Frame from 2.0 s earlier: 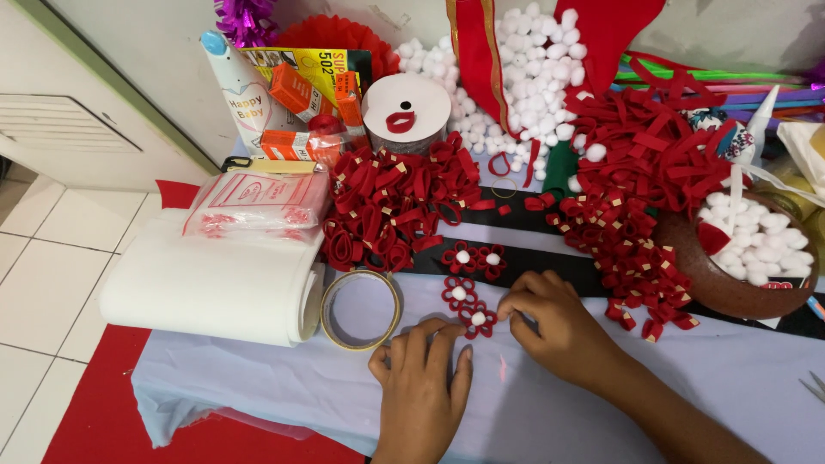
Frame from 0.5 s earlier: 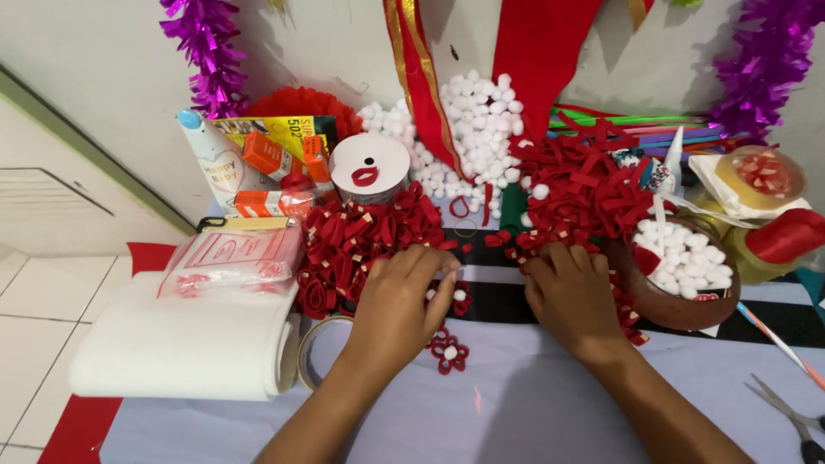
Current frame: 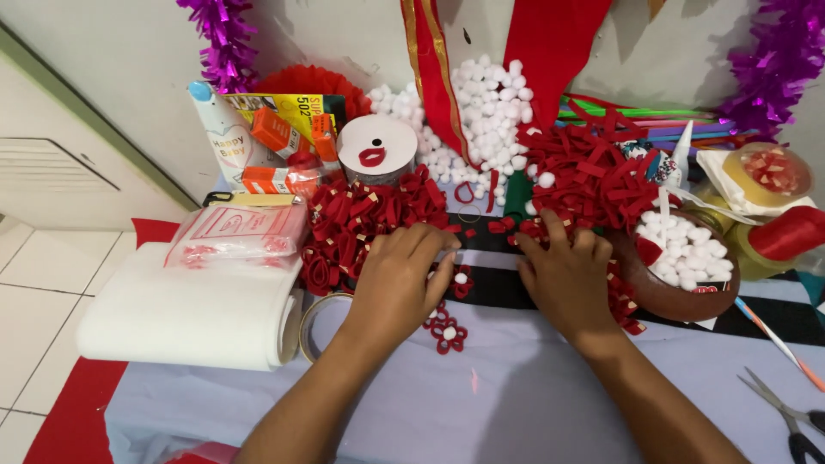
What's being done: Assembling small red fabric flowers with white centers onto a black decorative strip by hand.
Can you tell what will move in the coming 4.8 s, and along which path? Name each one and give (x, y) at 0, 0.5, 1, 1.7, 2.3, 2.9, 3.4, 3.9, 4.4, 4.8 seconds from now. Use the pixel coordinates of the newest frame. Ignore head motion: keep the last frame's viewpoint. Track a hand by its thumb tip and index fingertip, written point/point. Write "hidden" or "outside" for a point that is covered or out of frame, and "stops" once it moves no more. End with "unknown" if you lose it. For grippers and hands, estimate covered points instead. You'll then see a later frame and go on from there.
small red fabric loop: hidden hidden hidden hidden hidden hidden hidden (532, 285) (512, 328) (505, 332)
small bunch of red fabric loops: hidden hidden hidden hidden (489, 295) (505, 288) (500, 287) (488, 286) stops
left hand: (453, 257)/(453, 247) (461, 266)/(461, 256) (463, 270)/(461, 260) (462, 270)/(464, 262) (486, 301)/(496, 280) (492, 298)/(501, 270) (483, 290)/(492, 273) (482, 289)/(489, 272) (478, 286)/(484, 274) (473, 285)/(475, 276)
right hand: (525, 260)/(523, 239) (535, 256)/(537, 253) (580, 241)/(573, 239) (555, 255)/(557, 247) (501, 302)/(491, 299) (520, 286)/(510, 284) (531, 274)/(527, 269) (530, 270)/(526, 257) (514, 319)/(506, 313) (507, 326)/(504, 326)

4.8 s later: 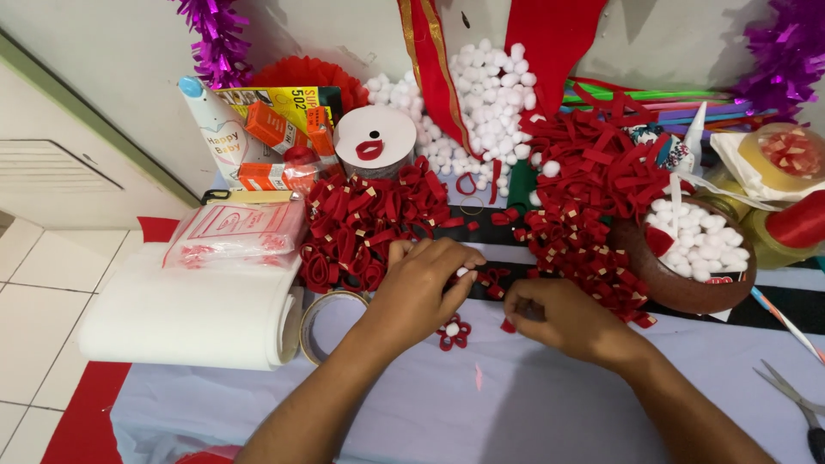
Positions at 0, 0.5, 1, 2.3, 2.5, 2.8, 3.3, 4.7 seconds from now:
small red fabric loop: (509, 325) (509, 322) (480, 311) (474, 305) (477, 296) (482, 281) (487, 278) (474, 315)
left hand: (474, 278)/(476, 269) (468, 271)/(468, 262) (466, 271)/(464, 259) (465, 271)/(465, 259) (480, 290)/(479, 270) (484, 298)/(480, 274) (481, 292)/(485, 274) (438, 267)/(449, 267)
right hand: (510, 319)/(508, 318) (511, 322)/(510, 322) (486, 303)/(485, 302) (474, 314)/(471, 306) (492, 291)/(481, 282) (496, 293)/(487, 277) (497, 287)/(493, 270) (478, 320)/(479, 314)

